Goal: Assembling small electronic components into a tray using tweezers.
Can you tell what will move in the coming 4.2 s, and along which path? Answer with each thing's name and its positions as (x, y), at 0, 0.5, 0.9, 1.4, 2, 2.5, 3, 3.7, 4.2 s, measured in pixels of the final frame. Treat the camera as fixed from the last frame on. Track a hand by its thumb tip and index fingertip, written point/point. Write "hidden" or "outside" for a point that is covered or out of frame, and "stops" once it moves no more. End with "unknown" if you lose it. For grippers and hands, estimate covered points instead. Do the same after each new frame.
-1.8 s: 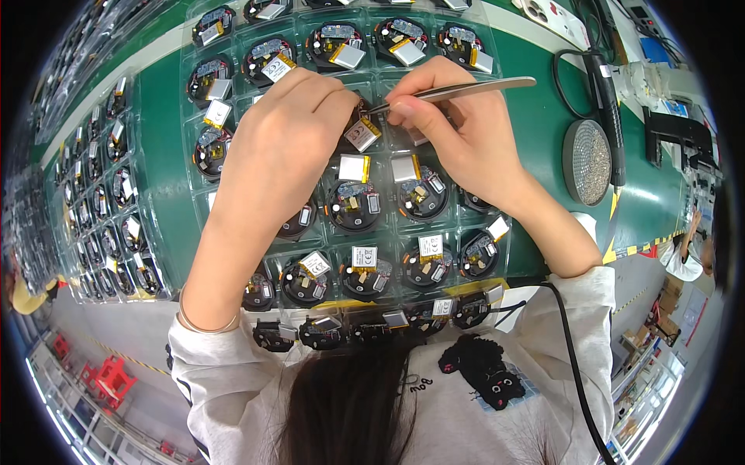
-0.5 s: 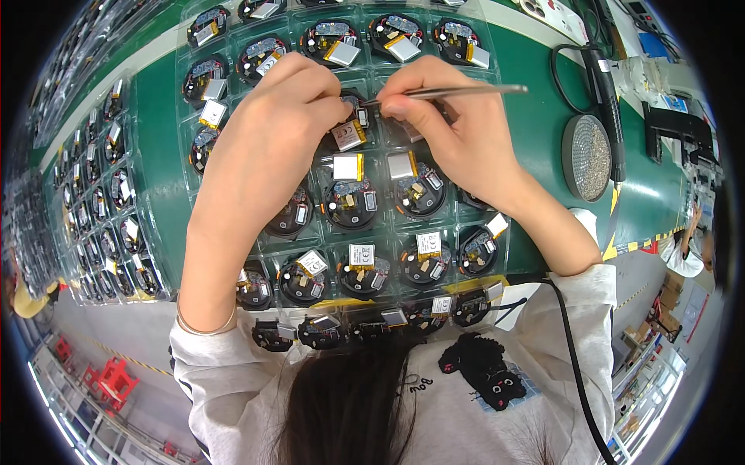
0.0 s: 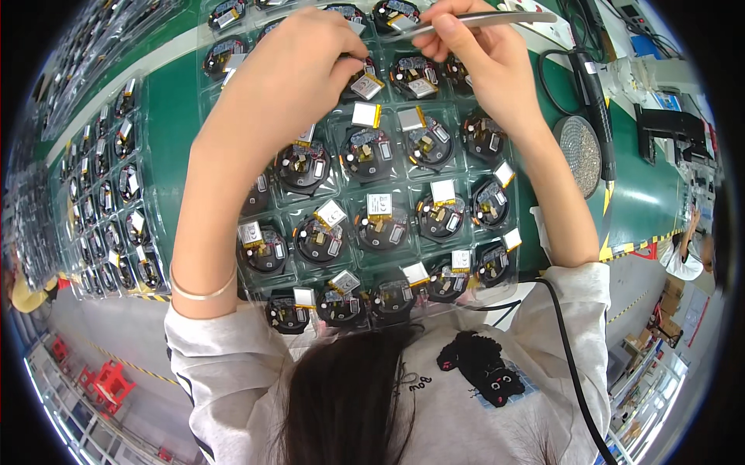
metal tweezers: (468, 21) (465, 103) (468, 101) (474, 103) (472, 108) (475, 110) (471, 115) stops
small silver pouch battery: (367, 114) (371, 114) (379, 121) (402, 162) (399, 163) (400, 162) (392, 163) (391, 163) (384, 165)
left hand: (350, 64)/(358, 50) (357, 128)/(365, 97) (367, 134)/(378, 106) (381, 138)/(404, 120) (377, 147)/(394, 125) (381, 148)/(391, 128) (365, 131)/(372, 117) (368, 157)/(382, 127) (366, 159)/(379, 132)
right hand: (437, 20)/(426, 23) (426, 115)/(423, 111) (422, 119)/(419, 117) (428, 121)/(425, 119) (425, 126)/(426, 124) (427, 126)/(429, 126) (426, 134)/(426, 129) stops

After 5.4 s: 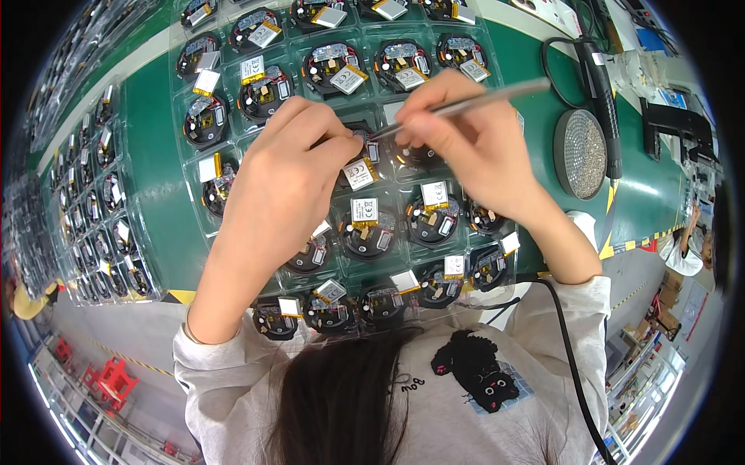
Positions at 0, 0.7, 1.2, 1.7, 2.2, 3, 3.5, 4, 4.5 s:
metal tweezers: (459, 107) (340, 120) (318, 132) (327, 129) (322, 135) (330, 125) (326, 135) (325, 140) (301, 35)
small silver pouch battery: hidden (253, 147) (259, 145) (283, 193) (285, 191) (292, 191) stops
left hand: (335, 165)/(349, 144) (218, 172)/(216, 142) (233, 166)/(223, 141) (246, 193)/(245, 183) (240, 188)/(243, 166) (240, 204)/(242, 169) (242, 205)/(246, 170) (236, 202)/(245, 175) (182, 120)/(199, 88)
right hand: (402, 122)/(402, 122) (275, 157)/(283, 147) (266, 165)/(273, 159) (273, 158)/(278, 153) (270, 166)/(277, 157) (274, 158)/(278, 153) (272, 160)/(275, 154) (270, 168)/(273, 158) (242, 77)/(249, 78)

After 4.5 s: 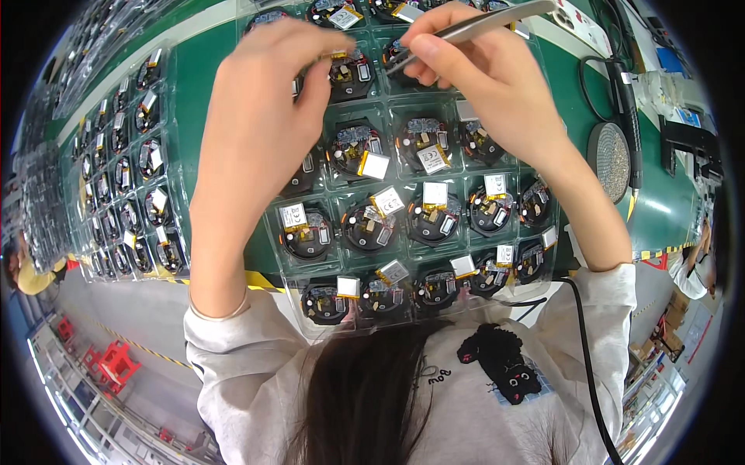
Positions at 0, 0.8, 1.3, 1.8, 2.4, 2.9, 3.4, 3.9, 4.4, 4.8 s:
metal tweezers: (468, 29) (445, 26) (444, 29) (448, 29) (450, 29) (452, 30) (445, 32) (469, 25) outside (327, 27)
small silver pouch battery: (338, 49) (342, 46) (366, 84) (360, 83) (353, 86) (353, 85) (353, 84) (358, 84) (344, 91) (344, 91)
left hand: (315, 66)/(346, 41) (338, 64)/(351, 47) (348, 46)/(362, 32) (348, 50)/(367, 39) (350, 64)/(358, 53) (350, 68)/(365, 53) (344, 63)/(362, 51) (342, 58)/(369, 52) (232, 52)/(251, 30) (243, 63)/(240, 52)
right hand: (412, 43)/(402, 47) (398, 35)/(401, 44) (403, 41)/(395, 43) (405, 35)/(400, 42) (409, 39)/(409, 48) (414, 39)/(413, 47) (403, 42)/(400, 51) (432, 26)/(423, 34) outside (275, 58)/(276, 59)

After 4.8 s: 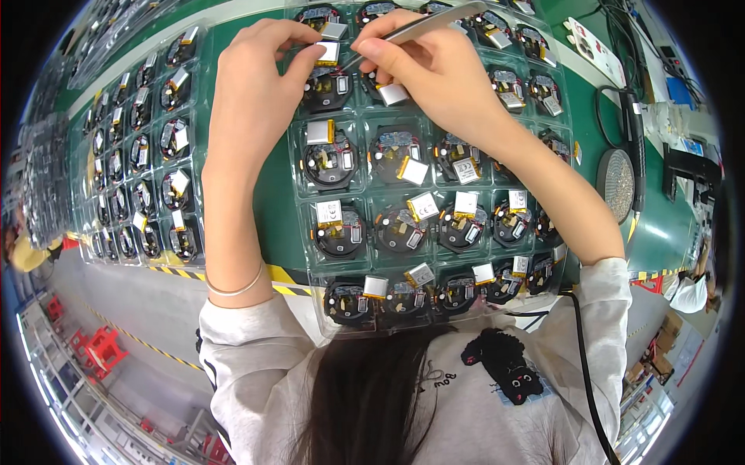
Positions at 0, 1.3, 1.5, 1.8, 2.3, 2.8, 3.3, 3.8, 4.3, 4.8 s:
metal tweezers: (410, 31) (418, 36) (422, 37) (420, 37) (424, 37) (426, 35) (429, 34) (427, 39) stops
small silver pouch battery: (327, 52) (342, 72) (344, 74) (342, 76) (348, 83) (353, 89) (351, 88) (349, 92) stops
left hand: (316, 47)/(311, 36) (334, 71)/(337, 60) (341, 72)/(343, 58) (333, 70)/(332, 63) (335, 67)/(352, 40) (334, 64)/(345, 52) (333, 67)/(343, 57) (334, 74)/(342, 64) stops
right hand: (358, 49)/(353, 50) (375, 53)/(370, 58) (377, 53)/(370, 57) (376, 54)/(371, 58) (381, 52)/(371, 54) (384, 54)/(374, 53) (387, 52)/(374, 52) (383, 58)/(373, 55) (383, 57)/(370, 55) (386, 54)/(387, 65)

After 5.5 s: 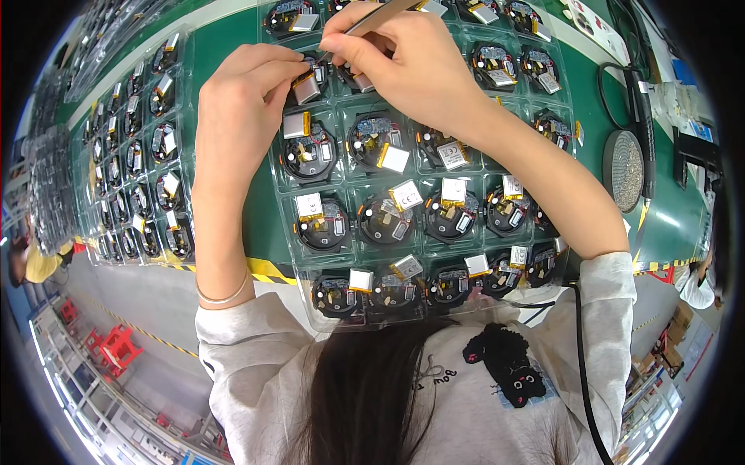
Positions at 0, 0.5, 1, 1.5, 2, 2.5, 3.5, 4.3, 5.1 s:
metal tweezers: (370, 22) (355, 25) (368, 68) (383, 119) (385, 118) (385, 120) (389, 113) (382, 128) hidden
small silver pouch battery: (297, 124) (297, 124) (297, 124) (296, 128) (309, 131) (308, 142) (306, 164) (304, 168) (306, 171)
left hand: (288, 74)/(299, 62) (280, 81)/(288, 68) (254, 123)/(266, 103) (279, 157)/(279, 134) (278, 155)/(266, 147) (297, 152)/(296, 141) (290, 160)/(297, 141) (288, 173)/(295, 160) (310, 160)/(321, 155)
right hand: (334, 33)/(339, 42) (318, 37)/(323, 46) unknown

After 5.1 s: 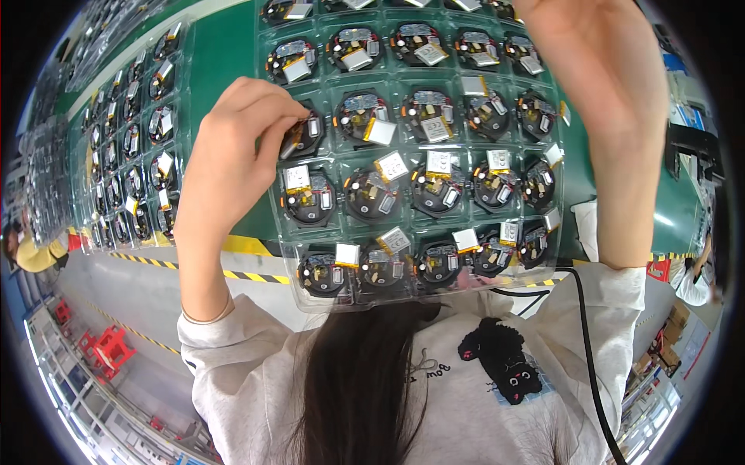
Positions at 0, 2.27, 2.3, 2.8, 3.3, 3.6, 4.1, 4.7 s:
metal tweezers: hidden (587, 98) (586, 98) (590, 96) (584, 99) (589, 100) (589, 101) (627, 87)
small silver pouch battery: (474, 85) (498, 124) (498, 124) (499, 124) (500, 124) (497, 126) (497, 128) (502, 120)
left hand: (287, 116)/(297, 111) (526, 98)/(541, 84) (525, 98)/(540, 84) (534, 97)/(551, 82) (521, 102)/(535, 84) (522, 104)/(535, 85) (518, 105)/(532, 89) (543, 97)/(554, 85)

